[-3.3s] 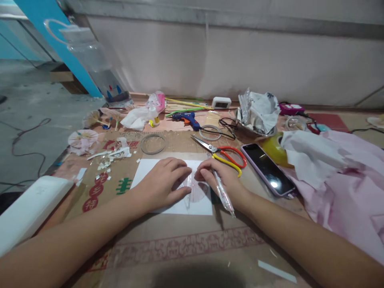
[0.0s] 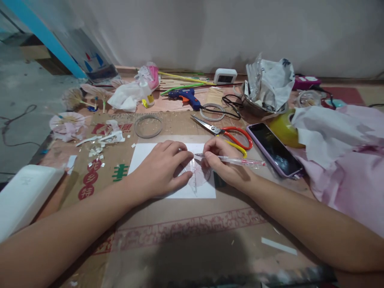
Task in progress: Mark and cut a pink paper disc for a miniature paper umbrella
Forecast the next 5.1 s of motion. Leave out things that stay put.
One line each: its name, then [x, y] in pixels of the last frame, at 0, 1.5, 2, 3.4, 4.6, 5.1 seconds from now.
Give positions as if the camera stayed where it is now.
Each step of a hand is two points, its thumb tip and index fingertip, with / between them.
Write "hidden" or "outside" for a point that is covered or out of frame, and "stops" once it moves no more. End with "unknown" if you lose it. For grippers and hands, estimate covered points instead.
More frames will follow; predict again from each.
clear pen with red print: [231, 161] [220, 171] [214, 170] [227, 163] [232, 164] [228, 164]
left hand: [192, 173]/[192, 160] [189, 175]/[190, 162] [192, 175]/[192, 161] [194, 172]/[191, 163] [193, 175]/[190, 167] [192, 175]/[189, 168]
right hand: [205, 155]/[205, 156] [198, 160]/[198, 160] [203, 157]/[201, 162] [202, 151]/[201, 150] [204, 156]/[205, 152] [202, 158]/[203, 154]

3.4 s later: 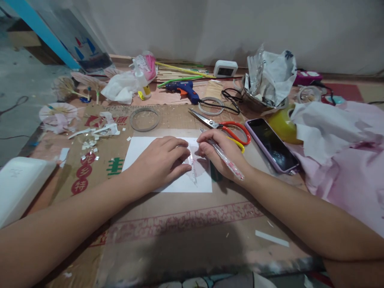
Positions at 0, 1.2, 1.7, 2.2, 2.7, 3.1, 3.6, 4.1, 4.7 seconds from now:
clear pen with red print: [224, 158] [229, 158] [225, 158] [225, 154] [224, 152] [220, 150] stops
right hand: [199, 145]/[198, 144] [201, 150]/[202, 146] [199, 152]/[200, 148] [196, 150]/[202, 155] [199, 149]/[205, 153] stops

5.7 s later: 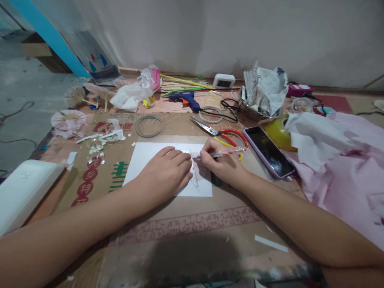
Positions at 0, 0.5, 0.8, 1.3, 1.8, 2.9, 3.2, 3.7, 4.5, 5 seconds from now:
clear pen with red print: [220, 154] [220, 154] [220, 154] [220, 154] [221, 155] [228, 152] [229, 154] [222, 160] [218, 159] [217, 161]
clear plastic triangle ruler: [193, 167] [192, 166] [193, 166] [194, 166] [192, 167] [185, 174] [179, 177] [182, 178] [164, 179] [164, 179]
pink paper disc: [196, 171] [196, 171] [196, 171] [196, 171] [196, 171] [196, 171] [193, 168] [194, 168] [195, 156] [200, 156]
left hand: [193, 172]/[190, 165] [191, 172]/[190, 166] [192, 172]/[192, 166] [192, 172]/[190, 167] [192, 172]/[191, 166] [181, 170]/[179, 169] [170, 169]/[157, 171] [185, 164]/[182, 158] [184, 156]/[180, 158] unknown
right hand: [200, 152]/[205, 157] [200, 153]/[205, 158] [200, 154]/[205, 159] [200, 154]/[205, 158] [201, 155]/[207, 160] [205, 148]/[208, 153] [207, 144]/[201, 148] [204, 148]/[204, 148] [202, 154]/[208, 150] [206, 156]/[209, 151]

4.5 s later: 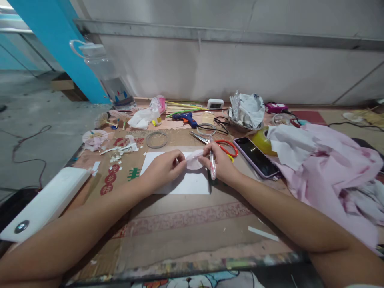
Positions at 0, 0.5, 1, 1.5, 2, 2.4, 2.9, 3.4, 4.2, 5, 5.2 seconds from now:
clear pen with red print: [212, 162] [211, 163] [205, 168] [207, 163] [207, 166] stops
clear plastic triangle ruler: [175, 174] [175, 174] [175, 174] [175, 165] [174, 159] [176, 159] [170, 159] [185, 166] [183, 160] [185, 160] [187, 161]
pink paper disc: [194, 159] [197, 158] [194, 175] [195, 166] [193, 167] [193, 168] [190, 172] [191, 169] stops
right hand: [199, 159]/[204, 155] [203, 159]/[204, 155] [199, 169]/[196, 165] [203, 160]/[203, 158] [199, 164]/[204, 163] [199, 163]/[204, 163] [197, 166]/[203, 165] [200, 167]/[200, 164] [198, 163]/[201, 164] stops

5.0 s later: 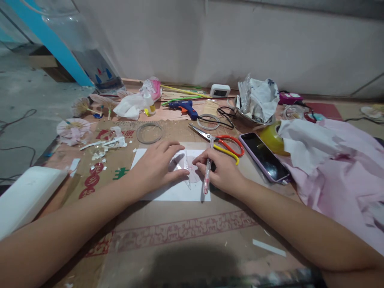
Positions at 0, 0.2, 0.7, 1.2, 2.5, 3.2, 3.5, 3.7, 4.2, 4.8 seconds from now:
clear pen with red print: [208, 170] [209, 169] [209, 170] [209, 169] [215, 168] [216, 169] [223, 168] stops
left hand: [189, 174]/[185, 154] [188, 176]/[182, 157] [187, 173]/[188, 161] [186, 170]/[188, 160] [186, 170]/[184, 162] [186, 170]/[185, 163] [186, 170]/[187, 162] [186, 170]/[187, 165] stops
right hand: [199, 165]/[201, 166] [199, 165]/[199, 166] [199, 165]/[198, 166] [198, 165]/[199, 165] [198, 159]/[198, 162] [198, 159]/[199, 162] [201, 158]/[196, 159] [203, 163]/[196, 162] [197, 167]/[203, 170] [199, 166]/[206, 168]

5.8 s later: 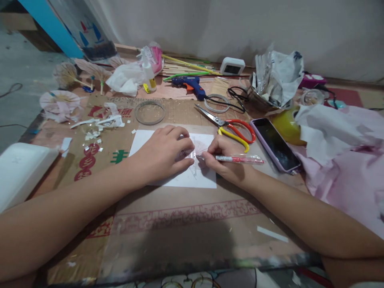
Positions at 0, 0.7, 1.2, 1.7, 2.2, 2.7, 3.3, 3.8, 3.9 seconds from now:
clear pen with red print: [231, 158] [232, 160] [233, 160] [231, 160] [231, 155] [230, 151] [225, 148] stops
right hand: [201, 155]/[211, 158] [202, 156]/[212, 159] [202, 159]/[212, 162] [202, 161]/[213, 164] [206, 149]/[208, 144] [205, 147]/[208, 150] [202, 145]/[204, 148] stops

